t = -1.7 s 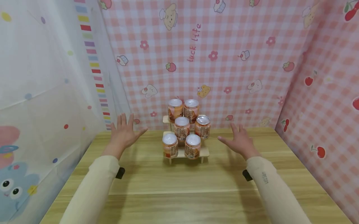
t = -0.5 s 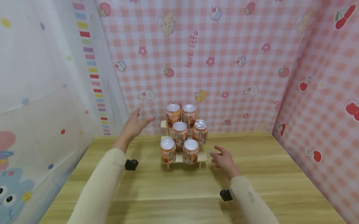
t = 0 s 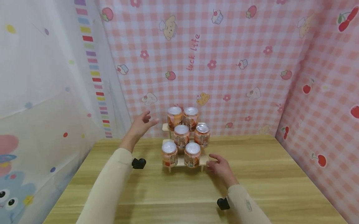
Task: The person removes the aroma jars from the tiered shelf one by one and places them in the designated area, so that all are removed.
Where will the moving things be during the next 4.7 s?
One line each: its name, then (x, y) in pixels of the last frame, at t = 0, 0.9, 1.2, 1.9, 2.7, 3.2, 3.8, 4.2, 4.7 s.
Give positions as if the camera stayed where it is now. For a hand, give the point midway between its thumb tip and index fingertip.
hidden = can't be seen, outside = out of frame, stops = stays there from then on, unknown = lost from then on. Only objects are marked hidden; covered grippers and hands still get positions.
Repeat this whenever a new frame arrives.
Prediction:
orange aroma jar with silver lid: (175, 116) (175, 116) (175, 117) (175, 116) (168, 115) (149, 112) (137, 119) (136, 138) (143, 165)
left hand: (154, 114) (169, 113) (171, 113) (173, 114) (167, 110) (149, 108) (136, 115) (136, 133) (142, 159)

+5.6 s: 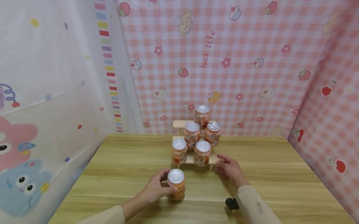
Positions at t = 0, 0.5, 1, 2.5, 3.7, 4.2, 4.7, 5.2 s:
orange aroma jar with silver lid: (176, 184) (181, 182) (183, 182) stops
orange aroma jar with silver lid: (202, 116) (202, 116) (202, 116) (202, 116) (202, 116) (202, 117) (202, 117) (189, 102)
left hand: (175, 176) (179, 174) (182, 175) (170, 150) (196, 111) (200, 113) (200, 114) (189, 100)

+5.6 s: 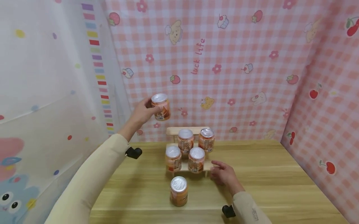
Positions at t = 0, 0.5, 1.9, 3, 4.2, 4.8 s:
orange aroma jar with silver lid: (161, 107) (147, 113) (148, 173) (158, 191) stops
left hand: (161, 103) (147, 110) (147, 167) (158, 184) (151, 157) (163, 136)

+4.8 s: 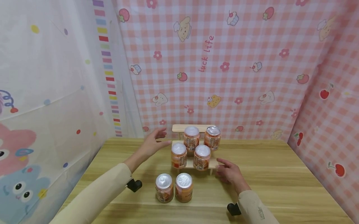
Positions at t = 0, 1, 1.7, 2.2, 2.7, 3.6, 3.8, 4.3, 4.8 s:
orange aroma jar with silver lid: (191, 138) (191, 138) (192, 139) (192, 139) (191, 138) (177, 119) (171, 117) (151, 121) (141, 145)
left hand: (169, 133) (185, 131) (189, 134) (190, 135) (190, 132) (177, 115) (171, 113) (151, 116) (141, 140)

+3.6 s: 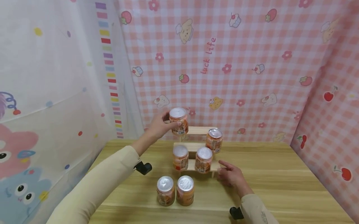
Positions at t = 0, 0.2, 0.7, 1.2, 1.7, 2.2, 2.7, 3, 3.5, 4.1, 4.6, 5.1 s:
orange aroma jar with silver lid: (179, 121) (172, 119) (152, 123) (142, 147) (140, 172) (144, 184) (144, 189) (144, 189) (148, 190) stops
left hand: (178, 117) (172, 115) (153, 118) (142, 142) (140, 165) (144, 177) (144, 181) (145, 181) (144, 177) (141, 165) (153, 126) (170, 120)
right hand: (216, 163) (216, 163) (216, 163) (215, 162) (216, 163) (216, 163) (216, 163) (216, 163) (216, 163) (216, 163) (216, 163) (223, 151)

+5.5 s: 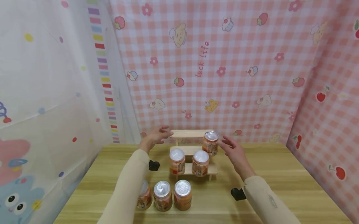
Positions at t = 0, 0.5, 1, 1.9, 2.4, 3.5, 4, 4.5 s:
orange aroma jar with silver lid: (210, 143) (211, 143) (211, 142) (223, 139) (229, 157) (207, 191) (202, 194) (202, 195)
right hand: (218, 137) (209, 136) (208, 136) (220, 134) (226, 150) (205, 184) (200, 188) (203, 185)

